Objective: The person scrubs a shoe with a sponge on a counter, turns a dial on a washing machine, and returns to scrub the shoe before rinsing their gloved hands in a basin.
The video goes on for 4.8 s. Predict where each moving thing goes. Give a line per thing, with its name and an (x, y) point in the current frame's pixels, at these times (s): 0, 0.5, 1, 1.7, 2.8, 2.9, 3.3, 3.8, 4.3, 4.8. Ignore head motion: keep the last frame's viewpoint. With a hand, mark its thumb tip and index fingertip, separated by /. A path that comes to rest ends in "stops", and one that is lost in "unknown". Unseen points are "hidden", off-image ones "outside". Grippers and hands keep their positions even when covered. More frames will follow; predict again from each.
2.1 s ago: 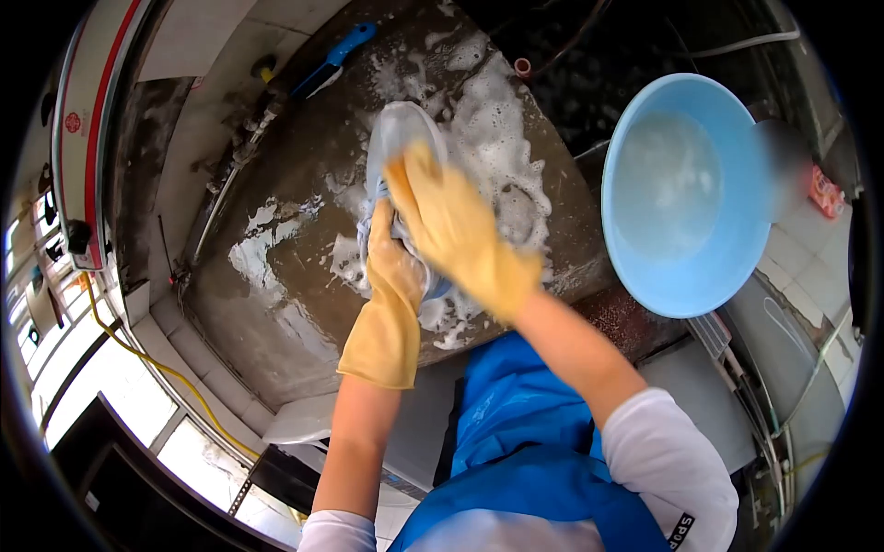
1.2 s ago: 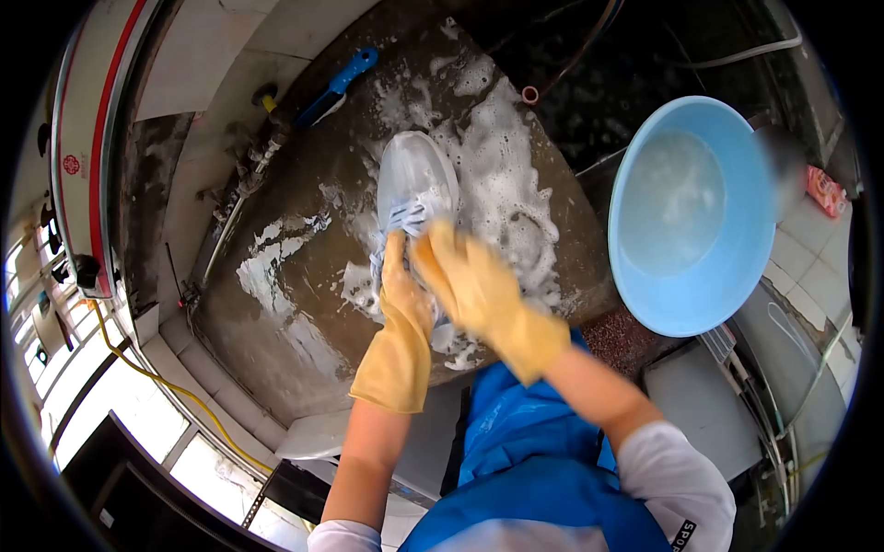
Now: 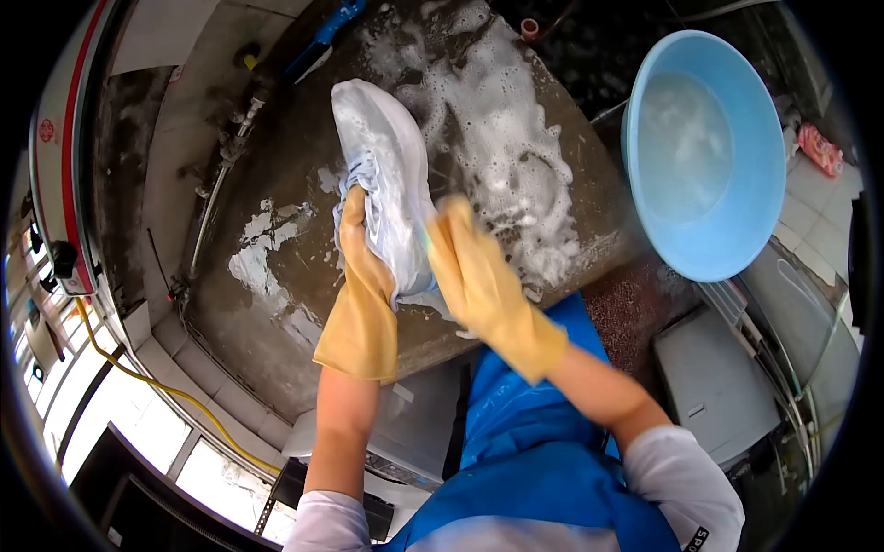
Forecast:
white and light blue sneaker: (391, 189) (389, 190) (386, 166) (386, 178) (402, 167) (382, 154) (400, 160) (406, 165) (403, 159) (398, 159)
orange and green sponge: (438, 237) (442, 228) (391, 213) (424, 254) (326, 62) (377, 125) (388, 95) (355, 65) (320, 54) (387, 109)
left hand: (355, 188)/(386, 164) (353, 190)/(381, 162) (357, 190)/(389, 168) (347, 179)/(375, 155) (384, 160)/(413, 146) (393, 155)/(415, 140) (387, 158)/(418, 146) stops
right hand: (445, 241)/(436, 197) (447, 253)/(446, 214) (413, 266)/(415, 224) (424, 290)/(422, 250) (356, 83)/(350, 59) (387, 117)/(379, 91) (361, 73)/(367, 58) (357, 79)/(367, 55) (334, 68)/(345, 38) (378, 83)/(362, 58)

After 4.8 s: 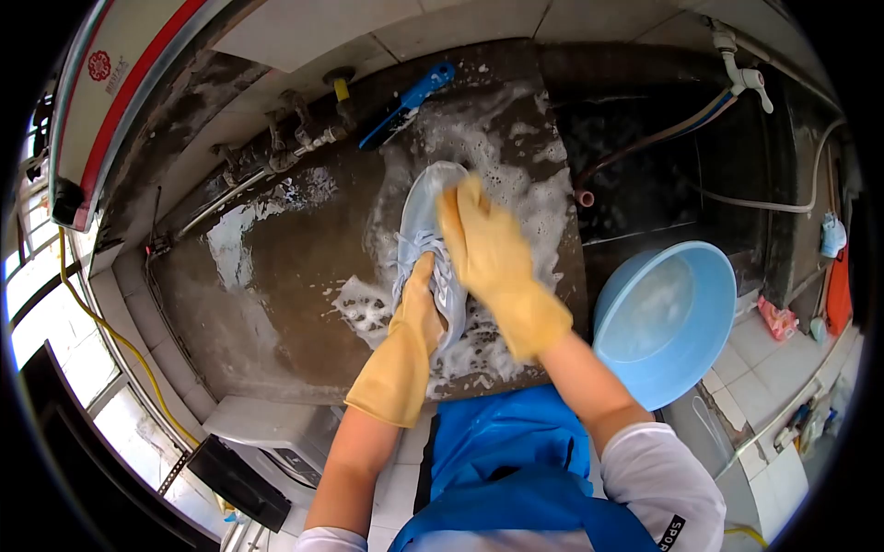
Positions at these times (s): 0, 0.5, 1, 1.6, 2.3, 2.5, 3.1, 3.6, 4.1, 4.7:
white and light blue sneaker: (431, 248) (431, 253) (416, 265) (403, 261) (413, 261) (407, 257) (409, 261) (426, 301) (394, 262) (410, 285)
orange and green sponge: (450, 218) (450, 147) (465, 274) (436, 305) (452, 351) (441, 285) (454, 271) (524, 349) (479, 329) (487, 321)
left hand: (429, 250)/(453, 246) (414, 252)/(435, 241) (379, 254)/(413, 238) (375, 255)/(411, 235) (377, 249)/(412, 231) (383, 248)/(420, 230) (377, 251)/(407, 232) (408, 310)/(401, 287) (419, 290)/(421, 282) (449, 287)/(456, 278)
right hand: (453, 190)/(450, 158) (463, 175)/(460, 142) (472, 233)/(486, 207) (431, 308)/(437, 280) (447, 341)/(453, 313) (434, 319)/(444, 287) (449, 307)/(449, 279) (513, 357)/(530, 353) (473, 326)/(482, 301) (480, 323)/(491, 299)

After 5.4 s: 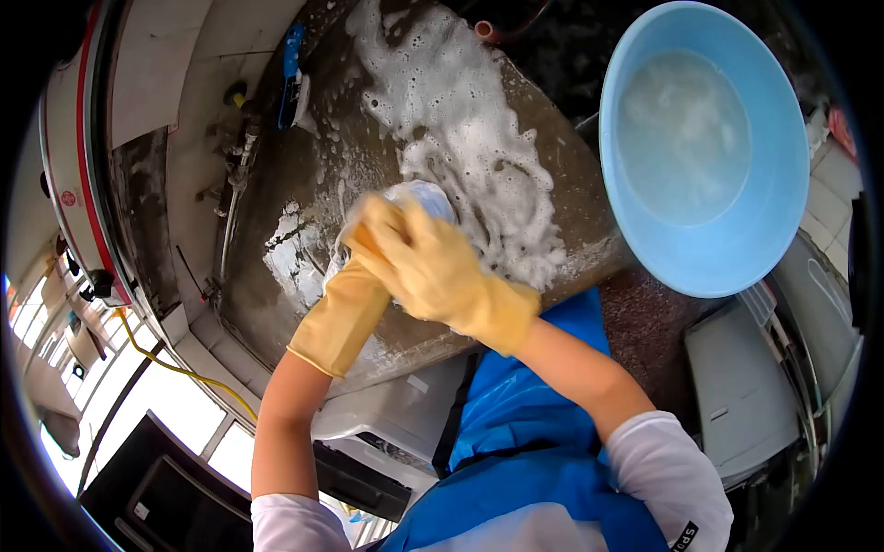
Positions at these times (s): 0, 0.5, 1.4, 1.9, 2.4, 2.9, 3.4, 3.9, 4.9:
white and light blue sneaker: (403, 201) (381, 221) (351, 261) (377, 239) (394, 257) (387, 245) (391, 245) (387, 261) (404, 270)
orange and green sponge: (365, 240) (397, 248) (323, 219) (412, 212) (356, 143) (388, 242) (414, 313) (335, 202) (308, 175)
left hand: (427, 213)/(435, 196) (432, 207)/(437, 188) (432, 198)/(431, 176) (426, 197)/(422, 175) (381, 200)/(385, 183) (372, 196)/(390, 186) (378, 191)/(397, 177) (401, 195)/(399, 176) (384, 192)/(405, 180)
right hand: (378, 263)/(369, 225) (401, 263)/(389, 222) (339, 230)/(345, 200) (386, 224)/(389, 204) (377, 181)/(373, 145) (390, 250)/(385, 214) (408, 302)/(404, 267) (359, 245)/(352, 203) (340, 230)/(319, 188)

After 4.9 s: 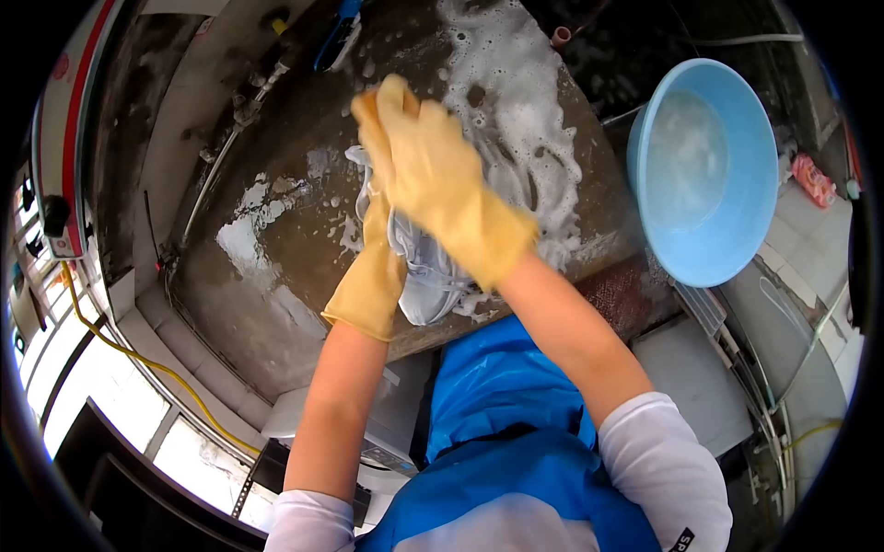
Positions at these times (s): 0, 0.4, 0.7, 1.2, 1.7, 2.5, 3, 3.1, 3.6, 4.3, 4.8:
white and light blue sneaker: (414, 246) (422, 240) (422, 231) (417, 229) (434, 207) (434, 213) (429, 207) (410, 205) (408, 191) (418, 193) (422, 208)
orange and green sponge: (370, 113) (383, 97) (423, 135) (434, 108) (701, 190) (582, 212) (476, 256) (406, 188) (425, 236) (424, 251) (485, 259)
left hand: (410, 161)/(428, 154) (402, 156)/(426, 149) (399, 146)/(425, 137) (384, 152)/(408, 138) (389, 156)/(394, 154) (409, 208)/(418, 196) (440, 209)/(445, 211) (440, 209)/(445, 210) (430, 209)/(436, 211) (430, 215)/(436, 216) (416, 222)/(419, 224)
right hand: (391, 181)/(378, 130) (403, 153)/(400, 110) (439, 190)/(439, 150) (437, 130)/(439, 99) (681, 208)/(698, 175) (580, 235)/(601, 183) (463, 271)/(468, 224) (422, 224)/(425, 171) (447, 261)/(444, 221) (448, 263)/(436, 235) (471, 253)/(460, 224)

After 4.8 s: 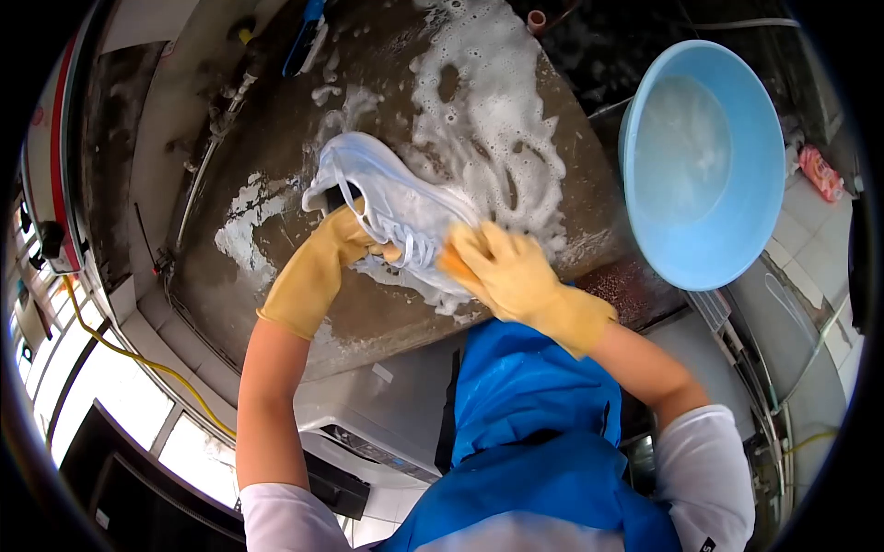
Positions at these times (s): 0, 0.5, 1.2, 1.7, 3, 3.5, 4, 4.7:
white and light blue sneaker: (398, 210) (386, 229) (389, 205) (394, 202) (410, 248) (400, 203) (404, 208) (401, 212)
orange and green sponge: (459, 264) (326, 153) (423, 195) (434, 235) (346, 168) (440, 264) (487, 261) (537, 224)
left hand: (391, 225)/(395, 226) (401, 215)/(407, 223) (407, 208)/(413, 223) (406, 215)/(403, 227) (406, 221)/(411, 217) (404, 214)/(407, 227) (395, 225)/(404, 222) (373, 224)/(359, 189)
right hand: (445, 257)/(431, 228) (363, 193)/(351, 149) (428, 228)/(428, 178) (446, 260)/(443, 220) (392, 218)/(378, 189) (449, 279)/(439, 240) (491, 265)/(484, 231) (544, 247)/(538, 193)

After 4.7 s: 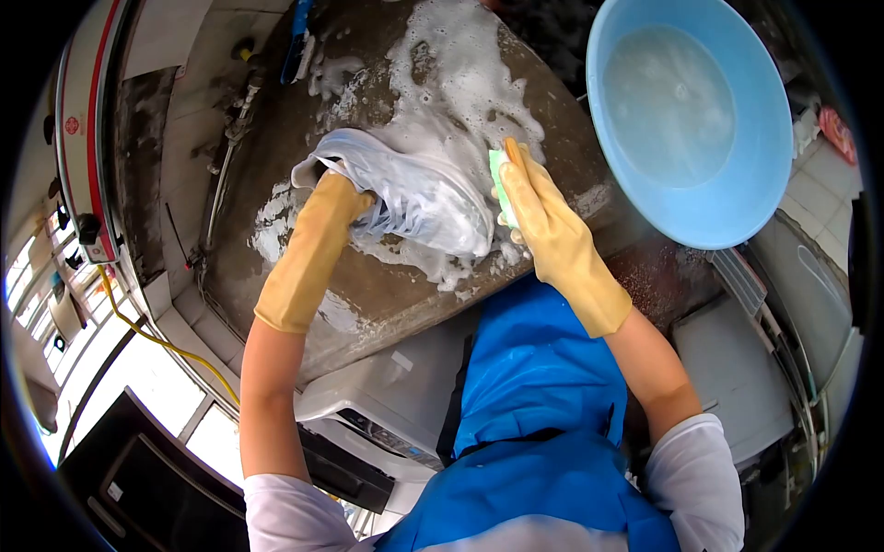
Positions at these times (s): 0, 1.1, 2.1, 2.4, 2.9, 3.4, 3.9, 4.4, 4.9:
orange and green sponge: (504, 179) (476, 178) (437, 175) (457, 232) (432, 216) (390, 188) (426, 194) (407, 169) (477, 242)
left hand: (371, 206)/(358, 176) (340, 202)/(359, 188) unknown
right hand: (508, 198)/(506, 151) (492, 200)/(470, 162) (444, 191)/(454, 149) (449, 242)/(458, 194) (417, 213)/(409, 194) (384, 201)/(370, 177) (426, 214)/(410, 192) (430, 210)/(417, 176) (469, 241)/(470, 204)

